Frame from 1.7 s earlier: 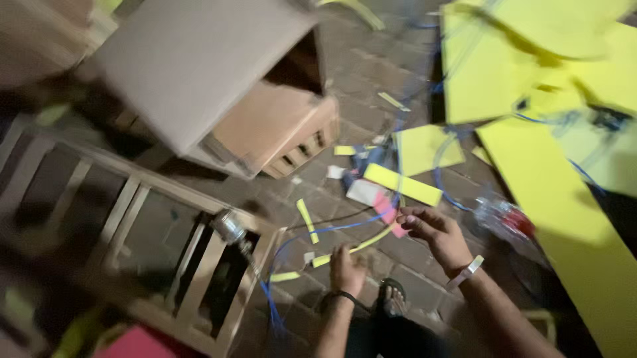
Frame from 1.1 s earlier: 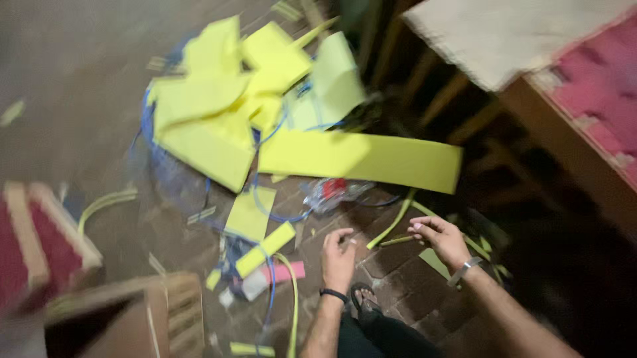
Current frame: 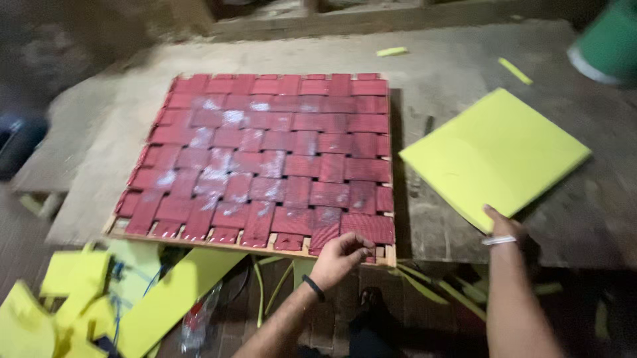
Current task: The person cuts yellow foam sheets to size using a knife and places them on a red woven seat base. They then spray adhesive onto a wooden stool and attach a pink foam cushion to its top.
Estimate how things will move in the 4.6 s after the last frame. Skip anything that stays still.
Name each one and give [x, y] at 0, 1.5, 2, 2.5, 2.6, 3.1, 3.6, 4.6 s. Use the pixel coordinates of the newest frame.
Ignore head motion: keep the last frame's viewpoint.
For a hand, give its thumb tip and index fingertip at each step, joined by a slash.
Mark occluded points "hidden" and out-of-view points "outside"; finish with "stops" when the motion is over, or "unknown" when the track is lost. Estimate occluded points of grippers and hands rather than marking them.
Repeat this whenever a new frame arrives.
rectangular yellow foam sheet: [495, 155] [195, 143] [185, 143] [199, 145] [197, 142] [181, 132] [199, 135] [192, 134]
left hand: [366, 251]/[370, 247] [198, 189]/[200, 183] [198, 187]/[202, 183] [200, 191]/[203, 184] [199, 188]/[202, 182] [190, 174]/[190, 172] [200, 178]/[198, 176] [197, 180]/[191, 172]
right hand: [483, 203]/[493, 208] [299, 204]/[305, 189] [292, 193]/[307, 182] [298, 196]/[310, 178] [293, 195]/[306, 175] [285, 184]/[301, 166] [289, 184]/[304, 170] [278, 186]/[294, 166]

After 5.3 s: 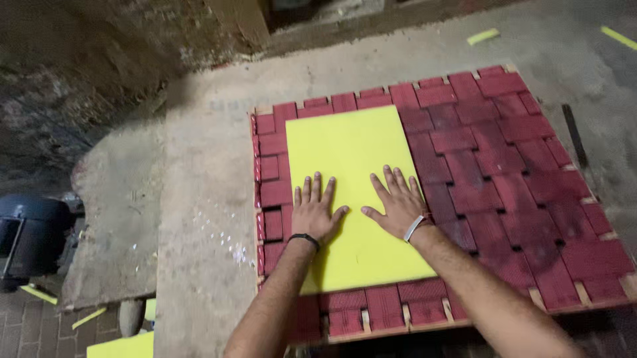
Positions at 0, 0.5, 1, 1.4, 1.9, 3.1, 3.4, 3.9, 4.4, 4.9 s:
left hand: [347, 205]/[329, 175] [340, 152]/[322, 125] [344, 182]/[322, 157] [335, 232]/[303, 213] outside outside outside outside outside [397, 301]/[356, 291]
right hand: [365, 210]/[375, 174] [347, 152]/[358, 121] [347, 137]/[356, 108] [317, 210]/[307, 190] [269, 264]/[256, 229] outside outside outside outside [485, 328]/[502, 274]

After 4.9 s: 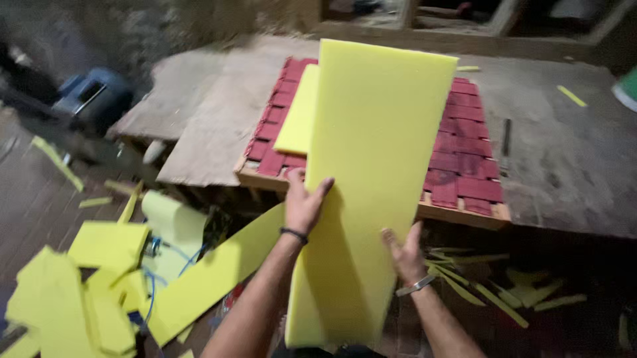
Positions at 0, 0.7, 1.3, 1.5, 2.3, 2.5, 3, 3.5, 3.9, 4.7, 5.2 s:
long yellow foam sheet: [363, 189] [423, 167] [420, 154] [420, 154] [422, 155] [431, 111] stops
long metal knife blade: [507, 144] [507, 144] [507, 144] [507, 144] [507, 144] [507, 144] [498, 150] [424, 100] [373, 155] [481, 162] [523, 102]
small yellow foam offcut: hidden hidden hidden hidden hidden hidden hidden hidden hidden [413, 199] [503, 119]
left hand: [329, 180]/[307, 174] [388, 134]/[381, 131] [386, 142]/[378, 139] [382, 142]/[376, 139] [381, 151]/[383, 144] [426, 154]/[420, 136] [426, 140]/[411, 125] [385, 178]/[357, 169] [376, 182]/[351, 176] [370, 198]/[348, 210] [418, 131]/[403, 133]
right hand: [385, 232]/[410, 205] [449, 157]/[469, 146] [441, 163]/[459, 153] [437, 162]/[453, 152] [424, 168]/[452, 153] [423, 176]/[435, 156] [483, 179]/[493, 179] [442, 143]/[438, 130] [381, 170]/[365, 163] [516, 199]/[503, 181] [501, 148]/[503, 145]

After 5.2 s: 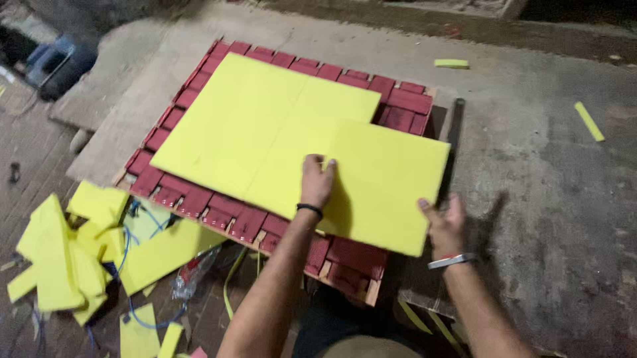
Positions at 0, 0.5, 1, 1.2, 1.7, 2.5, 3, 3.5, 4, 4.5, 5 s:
long metal knife blade: [453, 149] [479, 134] [473, 143] [506, 152] [412, 121] [384, 204] [489, 159] [442, 231] [434, 237] [431, 236] [418, 230]
small yellow foam offcut: [383, 185] [417, 142] [414, 143] [416, 147] [416, 147] [416, 147] [417, 151] [374, 219] [367, 226] [365, 221] [366, 219]
left hand: [333, 157]/[321, 155] [379, 136]/[375, 135] [398, 145]/[398, 124] [396, 147]/[397, 123] [394, 150]/[398, 128] [395, 147]/[401, 126] [367, 184]/[372, 163] [359, 175]/[363, 171] [361, 187]/[359, 181] [359, 186]/[360, 181] [368, 216]/[370, 187]
right hand: [422, 201]/[438, 192] [461, 163]/[467, 162] [450, 170]/[462, 169] [476, 178]/[484, 173] [399, 163]/[414, 143] [366, 264]/[387, 241] [452, 190]/[450, 191] [405, 270]/[403, 265] [393, 275]/[391, 270] [393, 275]/[392, 269] [387, 259]/[388, 258]

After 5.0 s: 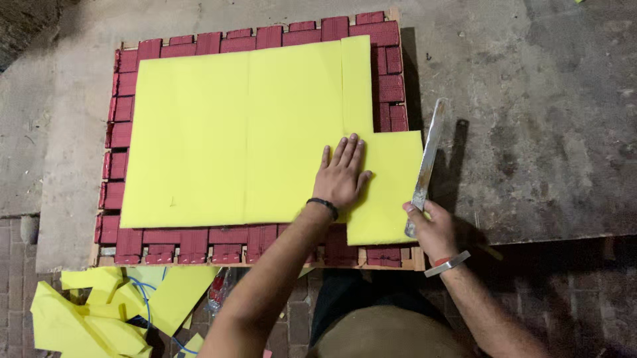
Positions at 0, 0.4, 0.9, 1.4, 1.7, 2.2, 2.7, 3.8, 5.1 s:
long metal knife blade: [427, 164] [427, 154] [430, 160] [382, 133] [382, 144] [431, 289] [363, 197] [285, 178] [197, 188]
small yellow foam offcut: [386, 187] [381, 175] [523, 149] stops
tiny yellow foam scrap: hidden hidden hidden hidden hidden hidden hidden [195, 314] [240, 302]
left hand: [370, 170]/[360, 139] [365, 167]/[356, 135] [368, 183]/[367, 150] [371, 179]/[371, 149] [371, 179]/[372, 148] [368, 183]/[370, 152] [344, 220]/[337, 219] [203, 314]/[188, 314] [138, 212]/[148, 215]
right hand: [406, 205]/[405, 202] [400, 196]/[403, 193] [410, 204]/[413, 202] [383, 187]/[394, 160] [379, 181]/[387, 155] [424, 323]/[439, 296] [434, 227]/[409, 208] [346, 191]/[336, 173] [216, 184]/[227, 178]

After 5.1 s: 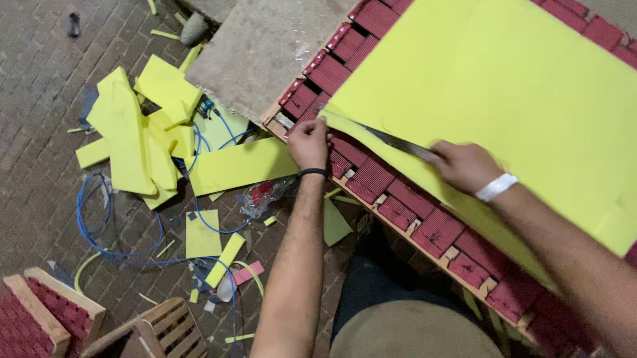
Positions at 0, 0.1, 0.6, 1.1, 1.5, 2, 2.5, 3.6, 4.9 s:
long metal knife blade: [390, 139] [407, 153] [444, 182] [459, 203] [508, 237] [546, 272] [518, 253] [540, 293] [635, 182]
narrow yellow foam piece: [611, 255] [611, 255] [611, 255] [611, 255] [611, 255] [619, 273] [603, 266] [578, 257] [563, 237]
thin yellow foam strip: [373, 142] [370, 143] [357, 152] [343, 172] stops
left hand: [321, 117]/[322, 125] [315, 125]/[316, 132] [288, 138]/[293, 145] [370, 163]/[352, 152] [470, 214]/[475, 200] [513, 222]/[484, 209] [558, 269]/[596, 231] [545, 253]/[581, 226] [371, 257]/[353, 232]
right hand: [419, 155]/[423, 152] [442, 171]/[444, 168] [483, 203]/[484, 198] [515, 235]/[515, 227] [551, 266]/[549, 257] [590, 306]/[581, 291] [577, 300]/[573, 288] [604, 350]/[599, 334] [592, 233]/[604, 227]

